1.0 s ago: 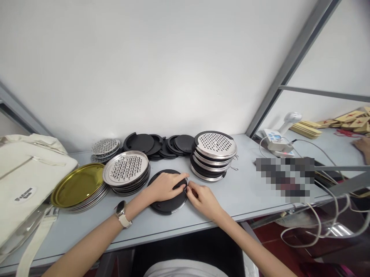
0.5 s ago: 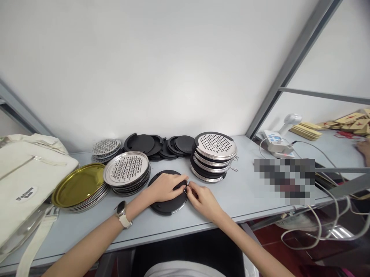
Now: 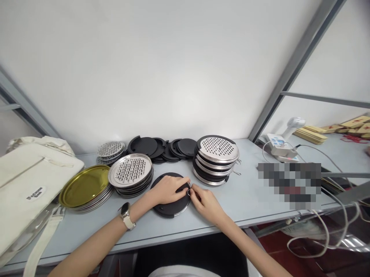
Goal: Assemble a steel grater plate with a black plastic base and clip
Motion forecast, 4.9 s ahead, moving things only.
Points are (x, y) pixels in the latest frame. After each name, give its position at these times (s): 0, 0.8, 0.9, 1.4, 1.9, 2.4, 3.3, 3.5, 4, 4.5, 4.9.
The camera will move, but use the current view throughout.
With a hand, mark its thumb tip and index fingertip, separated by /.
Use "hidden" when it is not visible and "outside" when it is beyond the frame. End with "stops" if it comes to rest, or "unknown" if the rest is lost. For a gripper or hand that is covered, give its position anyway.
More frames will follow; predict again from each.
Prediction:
left hand: (187, 190)/(189, 185) (187, 189)/(189, 185) (187, 189)/(188, 185) (187, 190)/(189, 186) (187, 190)/(190, 186) (188, 189)/(189, 187) (187, 190)/(188, 189) (187, 189)/(191, 183) (190, 200)/(188, 192) (186, 190)/(186, 190) (183, 187)/(184, 189)
right hand: (191, 191)/(192, 198) (192, 190)/(192, 198) (192, 190)/(192, 198) (190, 191)/(190, 198) (191, 192)/(192, 199) (191, 191)/(197, 199) (192, 190)/(197, 197) (195, 189)/(195, 193) (197, 188)/(194, 191) stops

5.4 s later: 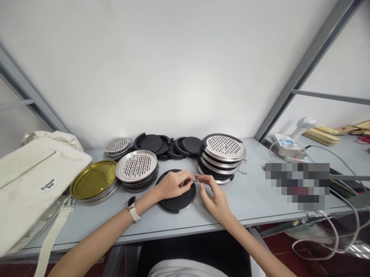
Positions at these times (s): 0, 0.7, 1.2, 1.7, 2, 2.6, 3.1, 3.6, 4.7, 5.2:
right hand: (201, 185)/(198, 180) (195, 185)/(194, 187) (198, 182)/(203, 190) (196, 183)/(201, 191) (196, 182)/(198, 190) (197, 184)/(195, 189) (198, 186)/(193, 188) (197, 185)/(196, 191) (196, 186)/(198, 193) (197, 186)/(201, 194)

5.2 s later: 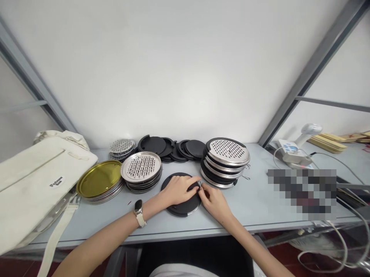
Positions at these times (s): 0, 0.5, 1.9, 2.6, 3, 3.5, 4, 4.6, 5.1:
left hand: (198, 187)/(201, 180) (198, 187)/(199, 182) (197, 192)/(201, 190) (197, 193)/(202, 187) (197, 195)/(201, 189) (198, 196)/(200, 188) stops

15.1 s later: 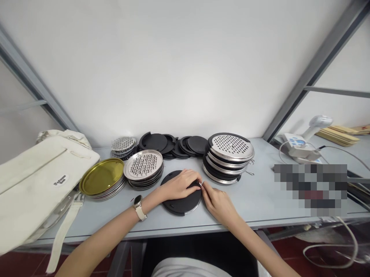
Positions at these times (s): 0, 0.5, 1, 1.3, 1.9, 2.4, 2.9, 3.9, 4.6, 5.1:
left hand: (200, 188)/(202, 185) (199, 187)/(198, 182) (197, 188)/(192, 188) (197, 190)/(193, 191) (198, 189)/(202, 182) (199, 189)/(201, 185) (198, 189)/(201, 185) (198, 190)/(206, 185) (199, 189)/(205, 183) (199, 189)/(203, 184)
right hand: (204, 189)/(202, 188) (204, 188)/(204, 193) (203, 186)/(203, 192) (203, 186)/(203, 193) (203, 188)/(204, 197) (203, 188)/(204, 197) (203, 188)/(204, 197) (203, 189)/(204, 197) (203, 189)/(204, 198) (203, 188)/(203, 195)

